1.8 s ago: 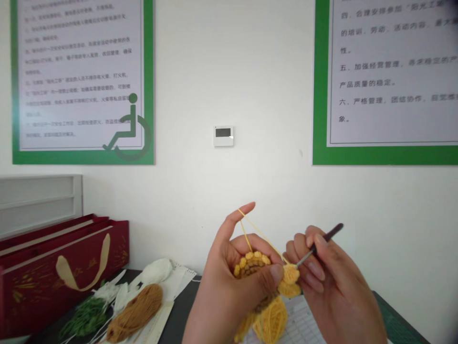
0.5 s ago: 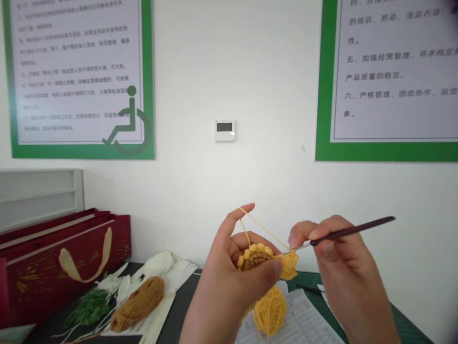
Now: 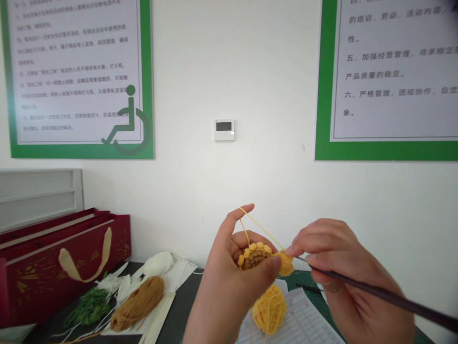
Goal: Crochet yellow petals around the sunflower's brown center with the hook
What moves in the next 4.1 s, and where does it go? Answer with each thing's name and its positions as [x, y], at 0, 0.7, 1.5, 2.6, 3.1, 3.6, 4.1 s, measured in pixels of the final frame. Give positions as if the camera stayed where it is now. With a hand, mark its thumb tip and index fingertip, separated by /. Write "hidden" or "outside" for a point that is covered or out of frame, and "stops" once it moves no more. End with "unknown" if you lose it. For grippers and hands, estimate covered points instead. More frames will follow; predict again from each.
yellow and brown crocheted sunflower: [260, 259] [256, 252] [270, 285] [275, 295] [263, 280] [271, 294] [263, 271]
crochet hook with dark handle: [376, 291] [298, 284] [312, 270] [322, 283] [312, 238] [335, 293] [340, 233]
left hand: [288, 252]/[250, 209] [281, 238]/[241, 205] [298, 256]/[265, 212] [308, 275]/[281, 218] [304, 271]/[274, 210] [304, 267]/[273, 215] [297, 265]/[265, 214]
right hand: [309, 265]/[305, 266] [286, 262]/[284, 273] [297, 262]/[298, 278] [313, 277]/[315, 290] [315, 231]/[311, 257] [305, 258]/[306, 263] [324, 239]/[316, 241]

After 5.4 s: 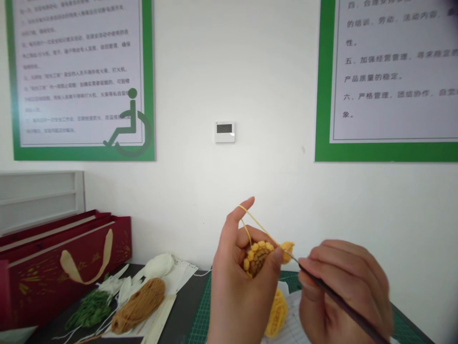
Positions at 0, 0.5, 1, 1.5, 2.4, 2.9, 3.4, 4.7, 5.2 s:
yellow and brown crocheted sunflower: [262, 259] [261, 267] [260, 267] [261, 268] [260, 268] [260, 269] [262, 272] [277, 271] [278, 302]
crochet hook with dark handle: [336, 298] [347, 238] [353, 243] [357, 251] [367, 300] [373, 289] [373, 272] [313, 236] [312, 282]
left hand: [289, 244]/[252, 202] [294, 256]/[257, 206] [290, 253]/[256, 206] [292, 253]/[258, 207] [294, 254]/[257, 208] [290, 252]/[257, 207] [293, 253]/[236, 198] [228, 206]/[238, 207] [258, 267]/[257, 260]
right hand: [304, 264]/[300, 268] [327, 237]/[315, 247] [326, 240]/[316, 249] [324, 247]/[315, 253] [320, 274]/[318, 274] [320, 267]/[317, 266] [336, 254]/[334, 258] [287, 236]/[290, 241] [291, 272]/[287, 263]

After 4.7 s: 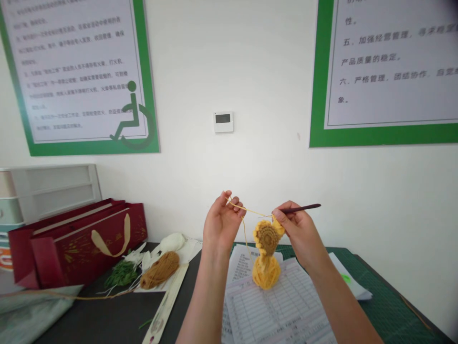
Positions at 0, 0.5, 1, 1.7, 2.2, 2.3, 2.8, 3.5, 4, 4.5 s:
yellow and brown crocheted sunflower: [267, 236] [271, 265] [268, 269] [262, 267] [261, 270] [263, 269] [264, 267] [265, 271] stops
crochet hook with dark handle: [296, 209] [300, 249] [298, 257] [290, 255] [291, 268] [292, 266] [294, 262] [294, 257] [289, 250] [295, 246]
left hand: [227, 189]/[236, 190] [255, 239]/[255, 234] [277, 271]/[249, 230] [271, 265]/[244, 226] [270, 265]/[247, 230] [271, 262]/[246, 230] [273, 258]/[239, 229] [273, 260]/[240, 232] [275, 265]/[244, 229] [272, 265]/[255, 233]
right hand: [275, 210]/[278, 214] [282, 242]/[280, 236] [280, 250]/[279, 243] [273, 254]/[274, 254] [273, 258]/[275, 259] [274, 257]/[276, 258] [277, 254]/[277, 254] [279, 253]/[279, 255] [279, 251]/[277, 253] [283, 249]/[283, 250]

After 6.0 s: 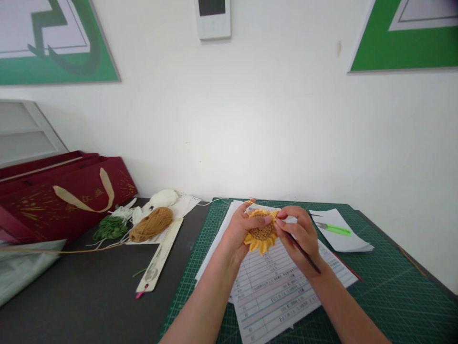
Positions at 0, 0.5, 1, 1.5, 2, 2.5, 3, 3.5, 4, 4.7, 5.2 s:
crochet hook with dark handle: [298, 247] [304, 219] [299, 217] [310, 225] [300, 210] [302, 250] [302, 211] [303, 218] [301, 211] [312, 207] [310, 241]
left hand: [275, 219]/[256, 198] [269, 227]/[248, 182] [269, 222]/[247, 184] [275, 226]/[261, 199] [275, 238]/[267, 191] [280, 229]/[261, 193] [273, 240]/[274, 196] [276, 232]/[257, 184] [283, 230]/[267, 197] [277, 228]/[269, 201] [279, 227]/[270, 199]
right hand: [278, 226]/[276, 230] [284, 218]/[282, 221] [279, 213]/[282, 221] [283, 219]/[283, 220] [295, 208]/[291, 216] [281, 225]/[284, 225] [299, 207]/[296, 218] [280, 213]/[284, 220] [290, 211]/[286, 213] [295, 212]/[292, 213] [281, 226]/[278, 228]

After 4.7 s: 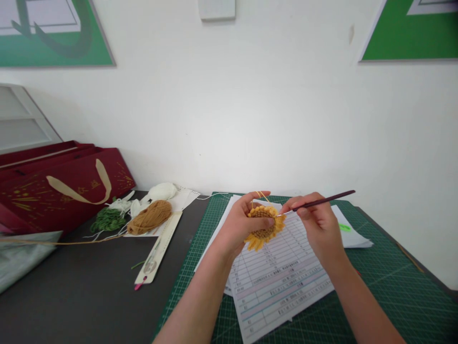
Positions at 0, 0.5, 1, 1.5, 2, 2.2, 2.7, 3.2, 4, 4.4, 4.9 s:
yellow and brown crocheted sunflower: [264, 226] [264, 227] [263, 220] [263, 223] [268, 229] [269, 231] [267, 234] [267, 229] [271, 228] stops
crochet hook with dark handle: [316, 203] [313, 236] [299, 237] [305, 209] [311, 242] [319, 207] [317, 204] [327, 240] [324, 244] [328, 239] [330, 230]
left hand: [279, 223]/[271, 195] [282, 222]/[272, 193] [281, 218]/[259, 182] [277, 216]/[266, 186] [282, 218]/[276, 196] [280, 225]/[276, 193] [281, 233]/[283, 196] [281, 224]/[276, 189] [288, 222]/[273, 189] [289, 220]/[272, 187] [280, 206]/[272, 185]
right hand: [298, 207]/[295, 207] [283, 220]/[281, 223] [280, 219]/[277, 219] [289, 202]/[289, 214] [284, 215]/[289, 218] [298, 208]/[296, 211] [307, 204]/[302, 208] [291, 221]/[296, 224] [293, 222]/[294, 221] [297, 218]/[297, 220] [303, 214]/[305, 219]

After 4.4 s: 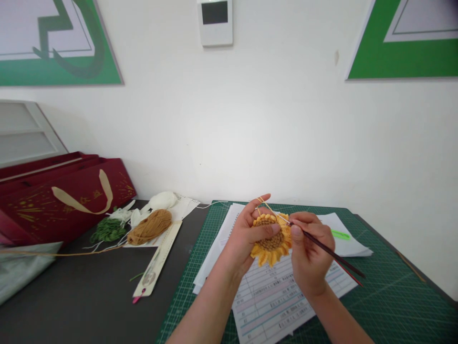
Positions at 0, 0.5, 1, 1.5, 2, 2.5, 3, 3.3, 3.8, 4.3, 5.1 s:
crochet hook with dark handle: [324, 247] [326, 239] [320, 228] [323, 220] [332, 229] [330, 221] [334, 223] [327, 221] [332, 230] [313, 254] [310, 210]
left hand: [285, 229]/[270, 196] [277, 215]/[269, 194] [279, 221]/[268, 193] [281, 225]/[270, 195] [282, 226]/[271, 195] [286, 232]/[277, 200] [289, 236]/[278, 200] [288, 233]/[274, 198] [288, 232]/[254, 186] [280, 222]/[248, 191] [281, 233]/[259, 192]
right hand: [294, 228]/[294, 229] [299, 223]/[302, 228] [298, 216]/[298, 223] [304, 213]/[303, 221] [300, 216]/[305, 229] [307, 208]/[309, 226] [310, 208]/[310, 236] [303, 208]/[304, 230] [302, 216]/[301, 232] [282, 228]/[283, 232] [297, 215]/[296, 214]

